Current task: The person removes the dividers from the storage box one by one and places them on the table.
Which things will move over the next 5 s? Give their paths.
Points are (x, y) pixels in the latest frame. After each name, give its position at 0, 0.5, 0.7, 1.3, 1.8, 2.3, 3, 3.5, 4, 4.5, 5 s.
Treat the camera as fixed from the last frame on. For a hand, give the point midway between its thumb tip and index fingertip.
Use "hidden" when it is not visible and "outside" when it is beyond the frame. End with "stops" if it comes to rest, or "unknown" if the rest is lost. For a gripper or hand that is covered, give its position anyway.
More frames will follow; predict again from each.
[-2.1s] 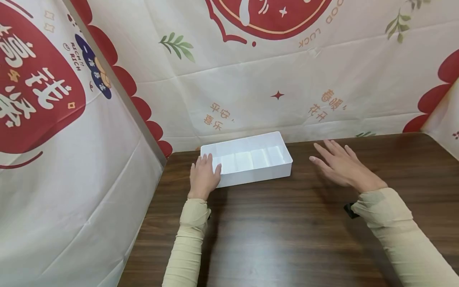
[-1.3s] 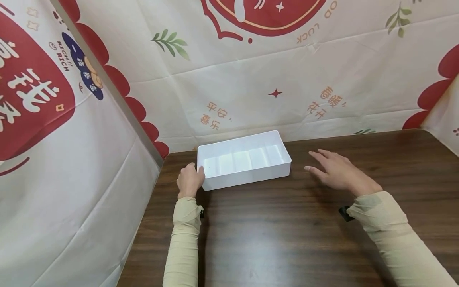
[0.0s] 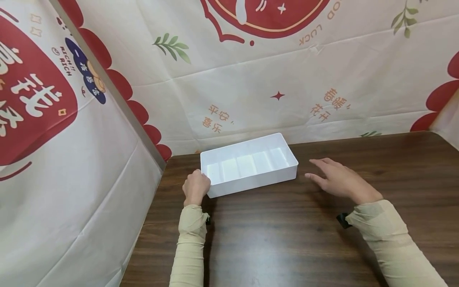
white plastic storage box: (249, 165) (253, 167) (254, 168) (255, 169) (257, 171) (262, 175) (266, 176) stops
left hand: (210, 177) (214, 182) (215, 183) (217, 188) (219, 190) (221, 192) (224, 186) (226, 186) stops
right hand: (314, 168) (316, 170) (317, 169) (318, 165) (319, 165) (320, 165) (322, 168) (326, 172) (326, 169) (308, 161) (299, 165)

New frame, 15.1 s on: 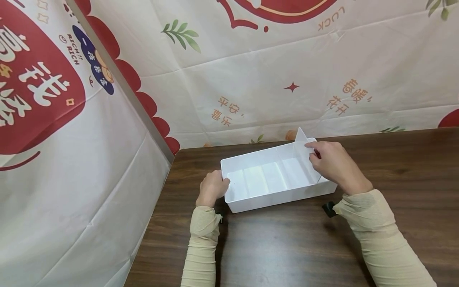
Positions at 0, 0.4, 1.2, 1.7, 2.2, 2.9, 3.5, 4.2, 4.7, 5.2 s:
white flat divider panel: (308, 155) (312, 153) (327, 153) (341, 153) (349, 155) (356, 155) (360, 156) (363, 160) stops
right hand: (316, 150) (320, 147) (339, 147) (354, 148) (363, 150) (371, 150) (375, 151) (376, 156) stops

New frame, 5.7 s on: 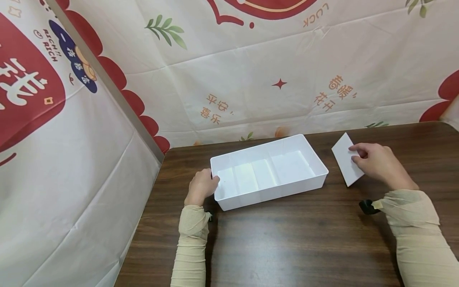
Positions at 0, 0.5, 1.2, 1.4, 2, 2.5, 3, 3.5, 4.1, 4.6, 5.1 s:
right hand: (359, 155) (361, 155) (361, 158) (363, 158) (365, 158) (366, 158) (367, 161) (368, 160) (369, 161) stops

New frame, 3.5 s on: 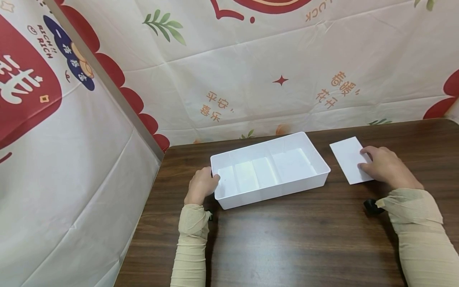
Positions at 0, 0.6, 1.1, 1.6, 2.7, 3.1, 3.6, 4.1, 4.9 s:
right hand: (371, 158) (372, 159) (371, 161) (371, 163) (368, 157) (358, 153) (328, 147) (306, 148) (289, 150)

